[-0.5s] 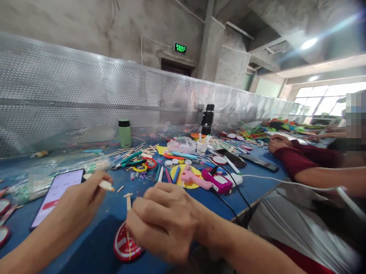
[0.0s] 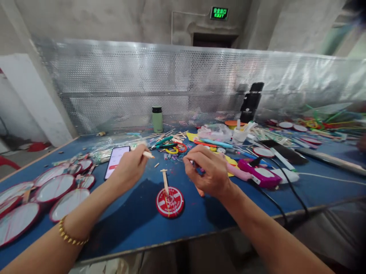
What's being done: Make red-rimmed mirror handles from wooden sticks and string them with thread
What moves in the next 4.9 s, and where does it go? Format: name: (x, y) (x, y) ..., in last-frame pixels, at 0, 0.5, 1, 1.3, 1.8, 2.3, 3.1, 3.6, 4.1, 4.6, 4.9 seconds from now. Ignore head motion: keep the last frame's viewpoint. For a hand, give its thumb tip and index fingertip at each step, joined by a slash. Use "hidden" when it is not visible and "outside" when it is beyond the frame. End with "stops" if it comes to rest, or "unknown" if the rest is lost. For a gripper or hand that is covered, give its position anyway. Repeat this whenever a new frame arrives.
cream pen-shaped craft tool: (144, 153) (152, 161) (150, 159) (150, 159) (150, 157) (148, 155) (149, 155) (143, 149) (153, 160) stops
left hand: (147, 155)/(150, 157) (155, 162)/(156, 166) (153, 161)/(155, 164) (154, 161)/(156, 164) (152, 158)/(155, 162) (151, 158)/(156, 160) (151, 158)/(156, 161) (144, 152)/(149, 154) (153, 161)/(156, 165) (151, 159)/(155, 163) (153, 161)/(156, 165)
right hand: (189, 161)/(186, 165) (167, 196)/(174, 198) (165, 200)/(173, 201) (163, 203)/(170, 204) (174, 187)/(174, 191) (188, 165)/(187, 169) (186, 162)/(185, 166) (187, 127)/(188, 131) (168, 147)/(168, 141) (171, 140)/(172, 136) (166, 138)/(167, 133)

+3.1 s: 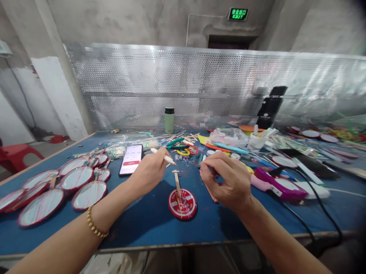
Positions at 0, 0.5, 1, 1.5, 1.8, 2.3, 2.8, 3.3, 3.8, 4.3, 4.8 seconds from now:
cream pen-shaped craft tool: (164, 155) (158, 149) (167, 161) (166, 158) (167, 160) (172, 165) (170, 162) (166, 158) stops
scissors with yellow and red handles: (186, 151) (186, 151) (186, 151) (186, 151) (186, 151) (184, 149) (202, 146) (246, 195) (222, 204) (208, 194) (206, 191)
left hand: (165, 158)/(169, 162) (159, 152)/(163, 155) (167, 162)/(170, 166) (166, 159)/(169, 164) (167, 162)/(170, 166) (171, 166)/(173, 168) (168, 163)/(170, 166) (167, 160)/(169, 163) stops
right hand: (203, 166)/(202, 169) (204, 130)/(204, 134) (180, 148)/(180, 143) (183, 142)/(184, 138) (178, 139)/(178, 135) (182, 150)/(183, 145) (193, 147)/(200, 149) (238, 203)/(240, 206) (206, 183)/(222, 222) (194, 176)/(209, 207) (193, 177)/(207, 202)

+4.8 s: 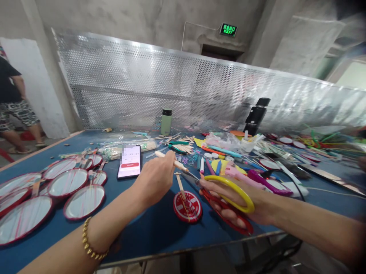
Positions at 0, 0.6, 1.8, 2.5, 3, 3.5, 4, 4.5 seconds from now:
red-rimmed round mirror with wooden stick handle: (188, 206) (188, 206) (188, 206) (188, 206) (188, 206) (188, 205) (216, 189) (225, 184)
cream pen-shaped craft tool: (171, 161) (170, 158) (164, 154) (164, 153) (164, 152) (166, 155) (165, 155) (183, 171)
scissors with yellow and red handles: (216, 193) (240, 170) (188, 152) stops
left hand: (170, 162)/(173, 167) (171, 161)/(173, 165) (166, 156)/(167, 160) (165, 154)/(166, 158) (167, 154)/(168, 158) (166, 157)/(168, 160) (167, 155)/(169, 160) (193, 168)/(188, 179)
right hand: (199, 180)/(215, 204) (223, 160)/(232, 176) (191, 170)/(196, 169) (188, 175)/(175, 173) (188, 190)/(184, 179) (178, 222)/(183, 183) (222, 186)/(207, 170) (247, 183)/(214, 161)

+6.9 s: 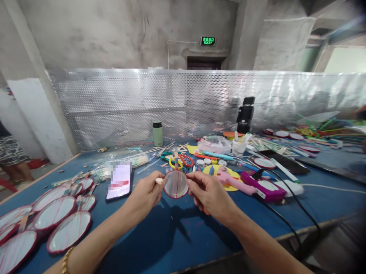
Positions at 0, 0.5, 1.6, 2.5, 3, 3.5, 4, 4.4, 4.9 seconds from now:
red-rimmed round mirror with wooden stick handle: (176, 184) (171, 175) (170, 173) (172, 174) (173, 174) (174, 175) (172, 177) stops
cream pen-shaped craft tool: (159, 181) (153, 175) (153, 175) (155, 178) (157, 180) (157, 180) (157, 178) stops
left hand: (168, 179)/(164, 189) (163, 171)/(160, 182) (159, 170)/(159, 180) (161, 171)/(162, 180) (163, 173)/(164, 182) (163, 174)/(163, 183) (161, 171)/(161, 184) (158, 172)/(160, 182) (157, 174)/(160, 179)
right hand: (184, 180)/(182, 183) (181, 184)/(180, 184) (184, 183)/(184, 186) (179, 189)/(177, 191) (178, 189)/(177, 188) (178, 190)/(177, 193) (175, 196)/(174, 199) (177, 194)/(175, 198) (180, 191)/(177, 193)

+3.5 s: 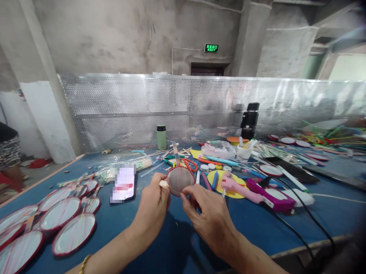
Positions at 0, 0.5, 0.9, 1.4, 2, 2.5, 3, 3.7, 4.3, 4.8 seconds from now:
right hand: (184, 195)/(183, 199) (182, 201)/(180, 205) (183, 200)/(181, 204) (186, 197)/(184, 199) (187, 193)/(184, 195) (189, 193)/(188, 203) (188, 193)/(188, 203) (180, 199)/(180, 202) (187, 197)/(185, 207) (186, 197)/(186, 207)

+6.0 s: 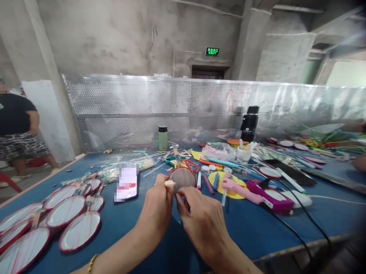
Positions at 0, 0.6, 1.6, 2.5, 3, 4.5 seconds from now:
right hand: (181, 193)/(180, 201) (187, 204)/(185, 217) (200, 182)/(199, 189) (196, 183)/(194, 186) (187, 201)/(181, 199) (197, 179)/(196, 178)

